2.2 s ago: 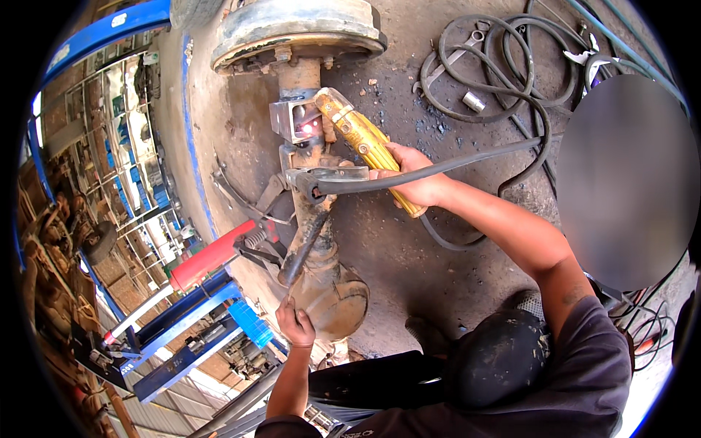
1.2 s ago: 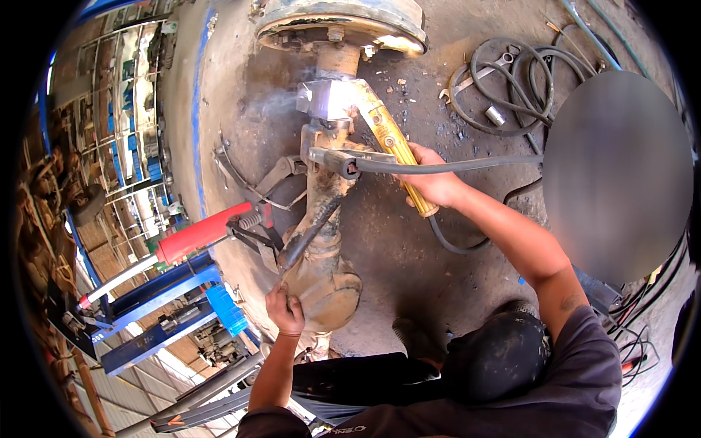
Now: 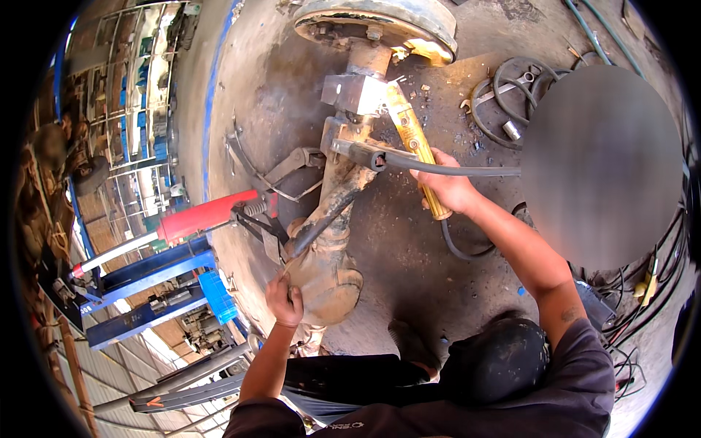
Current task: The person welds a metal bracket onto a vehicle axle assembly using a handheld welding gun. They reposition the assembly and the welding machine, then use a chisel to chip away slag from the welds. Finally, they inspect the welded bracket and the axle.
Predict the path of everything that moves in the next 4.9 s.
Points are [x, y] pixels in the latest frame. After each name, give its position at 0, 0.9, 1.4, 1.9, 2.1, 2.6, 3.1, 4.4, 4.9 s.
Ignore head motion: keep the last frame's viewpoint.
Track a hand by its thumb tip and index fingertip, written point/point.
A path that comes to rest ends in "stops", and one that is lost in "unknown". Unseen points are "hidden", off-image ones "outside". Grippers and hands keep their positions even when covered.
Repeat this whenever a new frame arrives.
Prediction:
yellow electrode holder: [414, 142] [422, 148] [421, 146] [421, 146] [421, 147] [423, 147] [425, 151] [451, 193] [473, 246]
short spent electrode stub: hidden hidden hidden hidden hidden hidden hidden [419, 135] [442, 189]
left hand: [295, 286]/[287, 274] [297, 287]/[288, 275] [297, 286]/[289, 274] [297, 287]/[289, 274] [296, 287]/[288, 274] [298, 286]/[289, 275] [296, 287]/[288, 275] [293, 284]/[285, 271] [338, 309]/[336, 301]
right hand: [411, 170]/[412, 158] [416, 169]/[418, 157] [417, 168]/[418, 159] [417, 170]/[418, 158] [417, 170]/[419, 158] [422, 171]/[424, 166] [422, 172]/[423, 169] [443, 209]/[443, 206] [472, 266]/[470, 260]

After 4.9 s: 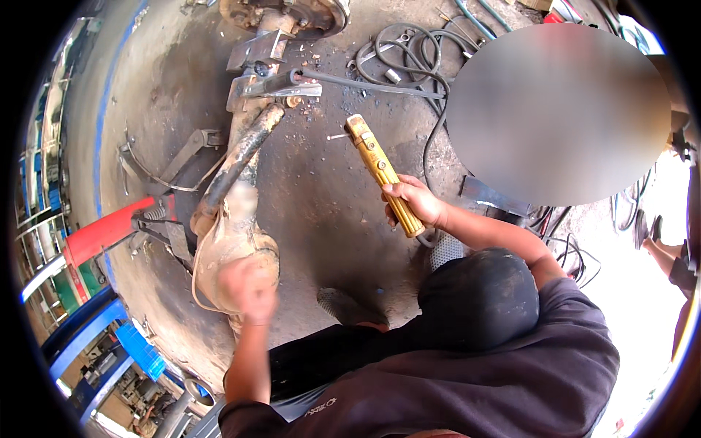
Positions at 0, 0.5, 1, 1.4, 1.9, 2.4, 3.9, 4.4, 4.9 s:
yellow electrode holder: [380, 170] [356, 209] [345, 194] [394, 194] [459, 216] [522, 261] [492, 249] [481, 255] [475, 257]
long welding electrode rod: hidden hidden hidden hidden hidden hidden [478, 130] [462, 148] [423, 161]
short spent electrode stub: [337, 137] [313, 177] [346, 136] [370, 107] stops
left hand: [265, 271]/[260, 263] [365, 209]/[365, 203] [360, 203]/[361, 200] [391, 261]/[387, 261] [473, 57]/[470, 52] [468, 41]/[458, 37] [471, 79]/[492, 86] [447, 113]/[465, 117] [398, 142]/[413, 134]
right hand: [385, 185]/[380, 187] [376, 241]/[382, 208] [358, 228]/[366, 192] [391, 218]/[404, 200] [460, 253]/[477, 211] [515, 289]/[507, 255] [483, 287]/[518, 258] [472, 289]/[510, 259] [461, 291]/[465, 276]

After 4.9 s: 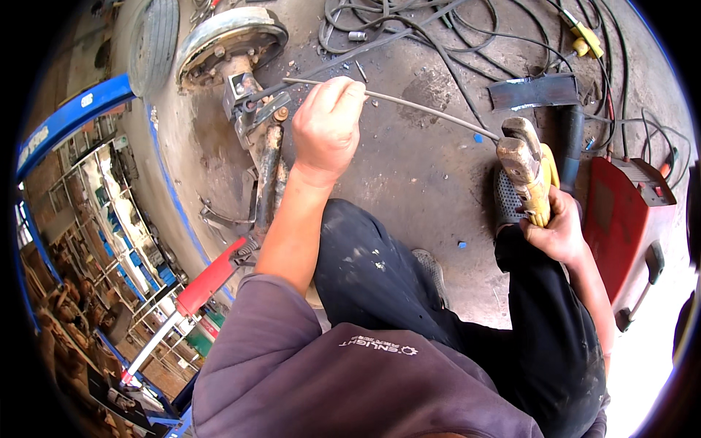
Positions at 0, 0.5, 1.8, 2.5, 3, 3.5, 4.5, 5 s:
yellow electrode holder: [530, 177] [578, 133] [424, 72] [396, 71] [378, 71] [378, 65] [408, 63] [404, 63]
long welding electrode rod: [396, 101] [514, 6] [305, 73] [286, 77] [279, 80] [277, 78] [297, 69] [293, 67]
black ground clamp cable: [350, 56] [334, 63] [351, 137] stops
left hand: [358, 100]/[361, 86] [384, 65]/[359, 38] [291, 274]/[284, 272] [295, 274]/[283, 277] unknown
right hand: [526, 225]/[526, 204] [547, 177]/[555, 159] [458, 89]/[459, 68] [429, 77]/[429, 58] [418, 75]/[416, 57] [415, 77]/[412, 56] [435, 90]/[432, 70] [433, 92]/[430, 74]

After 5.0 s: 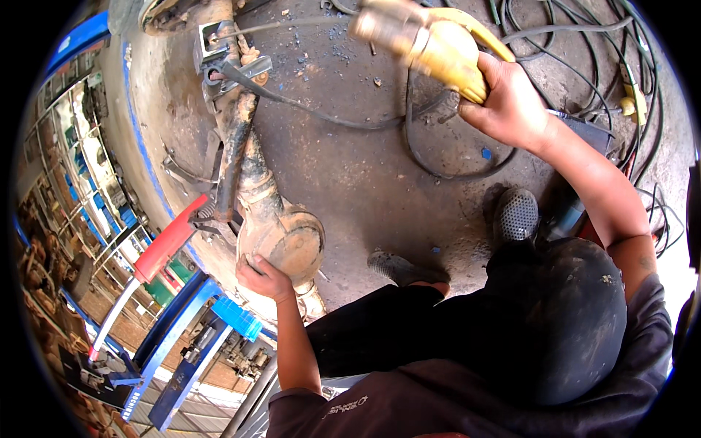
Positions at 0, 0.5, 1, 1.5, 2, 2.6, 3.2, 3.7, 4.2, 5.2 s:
yellow electrode holder: [436, 50] [449, 72] [412, 60] [413, 52] [404, 51] [402, 51] [450, 47] [420, 68] [410, 50] [434, 66]
long welding electrode rod: [285, 23] [299, 36] [267, 42] [268, 36] [267, 37] [263, 37] [232, 19] [278, 49] [270, 36] [280, 46]
right hand: [461, 99]/[463, 75] [465, 107]/[471, 81] [445, 89]/[455, 67] [444, 80]/[453, 60] [439, 77]/[448, 56] [441, 80]/[445, 58] [443, 83]/[440, 60] [456, 82]/[460, 66] [445, 76]/[451, 55] [466, 88]/[473, 66]

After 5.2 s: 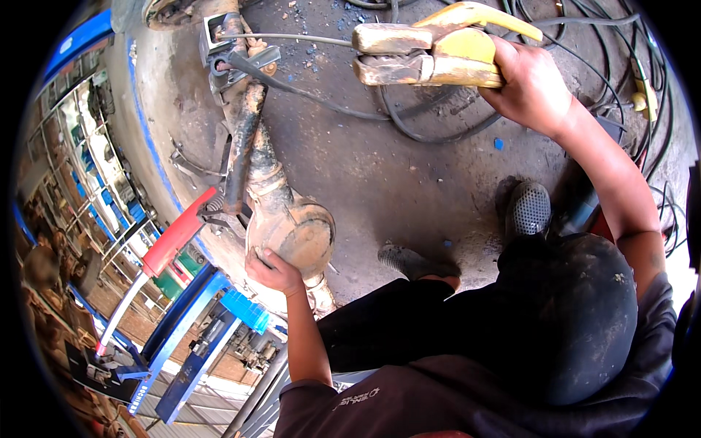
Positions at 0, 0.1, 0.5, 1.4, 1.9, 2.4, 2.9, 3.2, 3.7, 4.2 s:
yellow electrode holder: [447, 56] [435, 46] [411, 36] [420, 36] [426, 20] [431, 52] [420, 43] [415, 40] stops
long welding electrode rod: [288, 36] [282, 29] [270, 29] [273, 25] [273, 7] [287, 35] [279, 31] [277, 29] stops
right hand: [479, 78]/[487, 56] [471, 69]/[477, 50] [459, 61]/[453, 32] [462, 60]/[457, 30] [460, 64]/[452, 36] [471, 71]/[468, 47] [459, 62]/[462, 43] [455, 61]/[460, 42] stops

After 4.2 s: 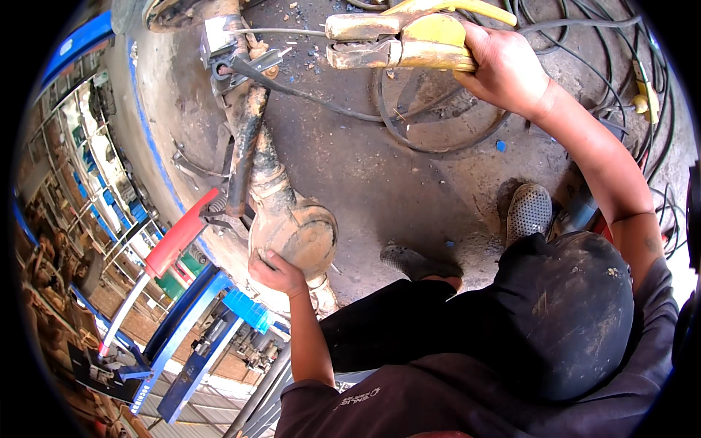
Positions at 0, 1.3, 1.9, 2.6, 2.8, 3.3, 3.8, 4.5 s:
yellow electrode holder: [417, 42] [427, 41] [439, 45] [438, 43] [439, 41] [437, 42] [441, 42] [441, 38]
long welding electrode rod: [277, 30] [286, 29] [299, 26] [299, 26] [300, 22] [302, 24] [305, 23] [308, 18]

